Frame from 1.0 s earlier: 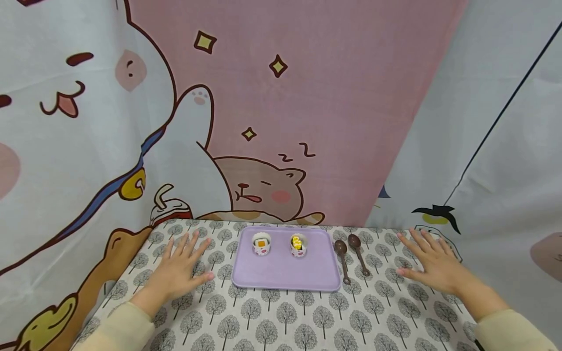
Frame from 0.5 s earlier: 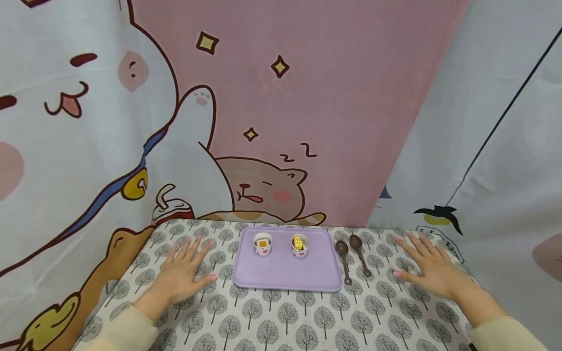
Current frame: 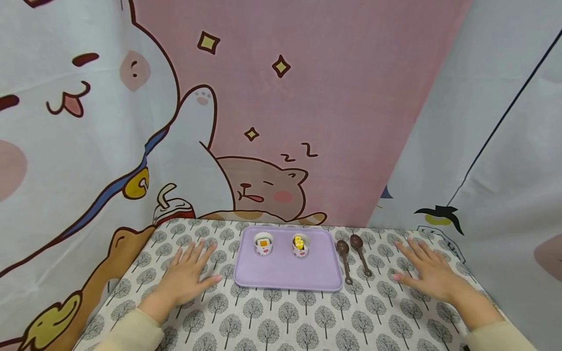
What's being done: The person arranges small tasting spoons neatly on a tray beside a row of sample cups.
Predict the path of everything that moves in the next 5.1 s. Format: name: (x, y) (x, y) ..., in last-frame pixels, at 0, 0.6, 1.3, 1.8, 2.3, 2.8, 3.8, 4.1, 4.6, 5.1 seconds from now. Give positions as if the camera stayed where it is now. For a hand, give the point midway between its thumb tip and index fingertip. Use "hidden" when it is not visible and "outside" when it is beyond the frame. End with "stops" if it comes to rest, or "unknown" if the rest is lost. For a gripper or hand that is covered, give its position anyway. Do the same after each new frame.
right hand: (403, 257) (397, 261) (390, 265) (382, 267) (372, 267) (360, 266) (343, 263) (340, 264) (338, 269) (338, 273)

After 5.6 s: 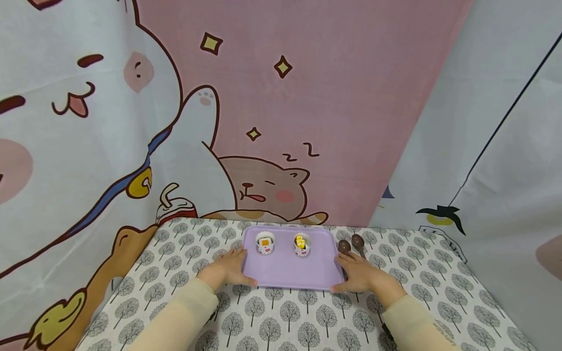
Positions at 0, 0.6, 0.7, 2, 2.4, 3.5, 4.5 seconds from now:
right hand: (340, 274) (340, 274) (340, 274) (344, 272) (348, 266) (362, 251) (371, 249)

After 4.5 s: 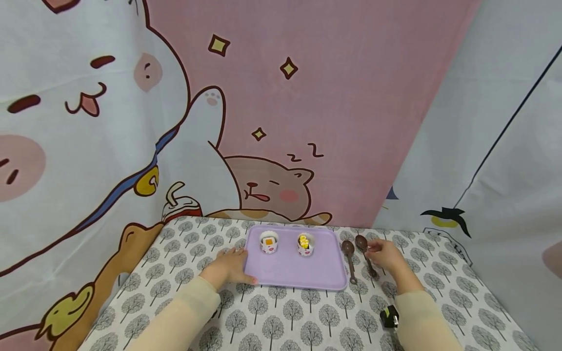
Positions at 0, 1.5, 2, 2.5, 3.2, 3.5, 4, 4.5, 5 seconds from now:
small brown spoon: (366, 255) (365, 255) (366, 257) (367, 259) (366, 262) (365, 262) (365, 258) (358, 254) (348, 250)
right hand: (375, 250) (374, 258) (374, 260) (375, 262) (376, 266) (374, 266) (372, 262) (365, 258) (355, 254)

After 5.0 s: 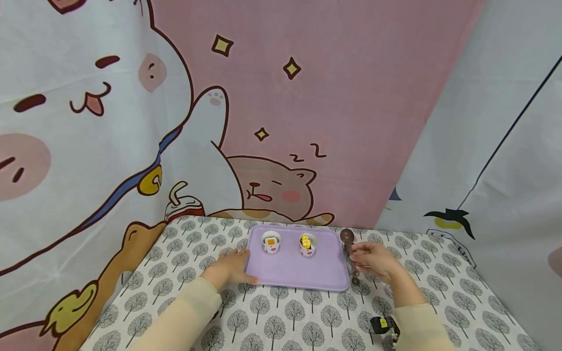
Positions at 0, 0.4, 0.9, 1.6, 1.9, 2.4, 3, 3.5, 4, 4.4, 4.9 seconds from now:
small brown spoon: (350, 251) (344, 246) (334, 244) (321, 241) (316, 241) (306, 243) (296, 248) (292, 252) (290, 258) stops
right hand: (357, 255) (350, 250) (340, 247) (328, 245) (323, 245) (313, 247) (302, 251) (298, 255) (295, 260) stops

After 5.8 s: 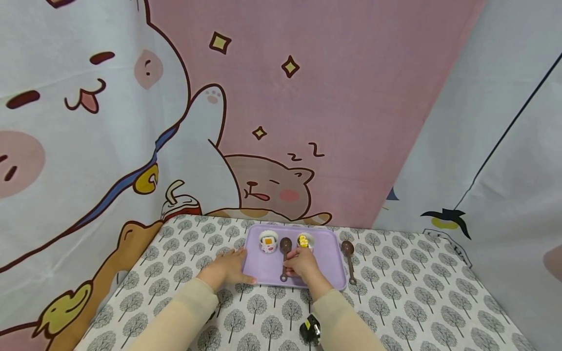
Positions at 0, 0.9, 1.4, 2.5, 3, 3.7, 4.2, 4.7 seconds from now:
right hand: (291, 263) (292, 262) (297, 261) (307, 257) (317, 256) (334, 255) (345, 254) (352, 254)

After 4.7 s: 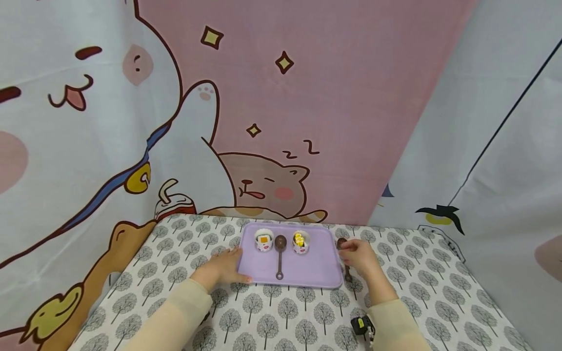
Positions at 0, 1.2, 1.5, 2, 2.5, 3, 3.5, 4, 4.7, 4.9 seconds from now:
right hand: (348, 252) (354, 258) stops

